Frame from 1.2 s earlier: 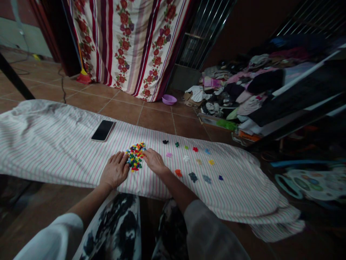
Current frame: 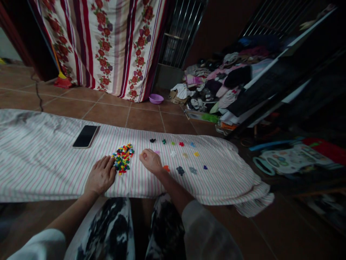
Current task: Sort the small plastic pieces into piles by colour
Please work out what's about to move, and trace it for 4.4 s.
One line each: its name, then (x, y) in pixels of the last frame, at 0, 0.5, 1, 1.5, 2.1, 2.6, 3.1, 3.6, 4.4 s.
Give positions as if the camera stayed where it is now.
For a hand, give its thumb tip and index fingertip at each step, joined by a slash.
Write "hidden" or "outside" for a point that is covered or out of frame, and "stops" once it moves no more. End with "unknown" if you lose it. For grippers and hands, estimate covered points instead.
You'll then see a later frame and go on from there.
small yellow plastic piece: (143, 155) (172, 152) (197, 155) (199, 155) (199, 155) hidden hidden hidden hidden
right hand: (142, 156)/(142, 158) (171, 153)/(169, 152) (197, 156)/(195, 154) (201, 156)/(199, 155) (201, 156)/(199, 155) (195, 157)/(192, 155) (169, 155)/(166, 154) (147, 159)/(143, 159) (125, 159)/(124, 160)

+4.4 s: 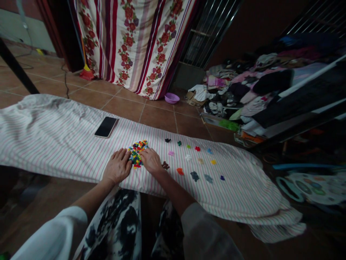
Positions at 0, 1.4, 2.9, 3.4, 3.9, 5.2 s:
small yellow plastic piece: hidden (149, 153) (218, 165) (216, 164) (217, 164) hidden
right hand: (141, 155)/(138, 155) (149, 154)/(147, 153) (221, 167)/(218, 166) (219, 167)/(216, 164) (220, 167)/(217, 165) (144, 169)/(141, 169)

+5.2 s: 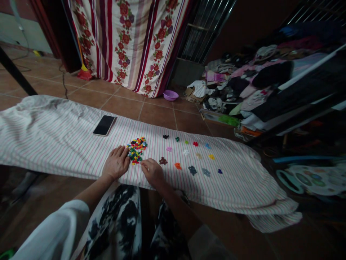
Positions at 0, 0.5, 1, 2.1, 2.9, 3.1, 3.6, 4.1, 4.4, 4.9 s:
small red plastic piece: (137, 162) (137, 162) (141, 162) (200, 148) (198, 145) (198, 145) (198, 145) hidden hidden hidden
right hand: (142, 165)/(140, 165) (138, 164)/(137, 162) (140, 162)/(140, 162) (200, 149)/(199, 149) (201, 145)/(199, 146) (202, 146)/(199, 145) (203, 145)/(199, 144) (171, 147)/(167, 145) (151, 155)/(147, 154) (137, 155)/(134, 155)

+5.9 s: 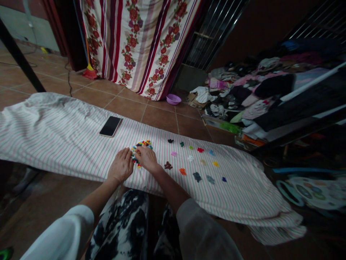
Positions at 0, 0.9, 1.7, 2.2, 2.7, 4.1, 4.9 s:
small white plastic piece: (136, 152) (154, 149) (195, 161) (193, 160) (192, 160) hidden hidden
right hand: (137, 153)/(135, 153) (155, 152)/(153, 149) (197, 164)/(195, 161) (195, 163)/(193, 163) (196, 163)/(193, 163) (135, 157)/(134, 157) (134, 156)/(133, 154)

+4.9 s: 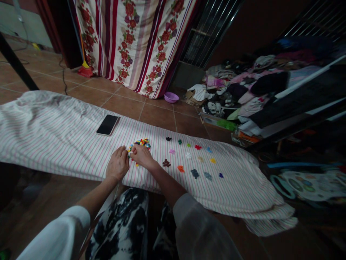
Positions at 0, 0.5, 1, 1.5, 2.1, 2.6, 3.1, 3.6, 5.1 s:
small white plastic piece: (131, 152) (138, 151) (163, 151) (189, 155) (190, 156) (190, 156) hidden hidden hidden
right hand: (132, 155)/(132, 153) (139, 154)/(138, 152) (166, 154)/(162, 151) (191, 158)/(188, 155) (193, 158)/(190, 156) (194, 158)/(190, 155) (175, 153)/(172, 151) (149, 162)/(145, 161) (141, 161)/(138, 157)

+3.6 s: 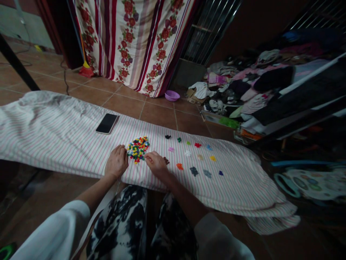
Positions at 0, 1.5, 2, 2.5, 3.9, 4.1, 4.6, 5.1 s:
right hand: (148, 159)/(143, 158) (139, 158)/(137, 155) (138, 157)/(137, 155) (136, 157)/(136, 155) (169, 159)/(165, 157) (171, 160)/(165, 157) (171, 160)/(164, 157) (163, 160)/(157, 157)

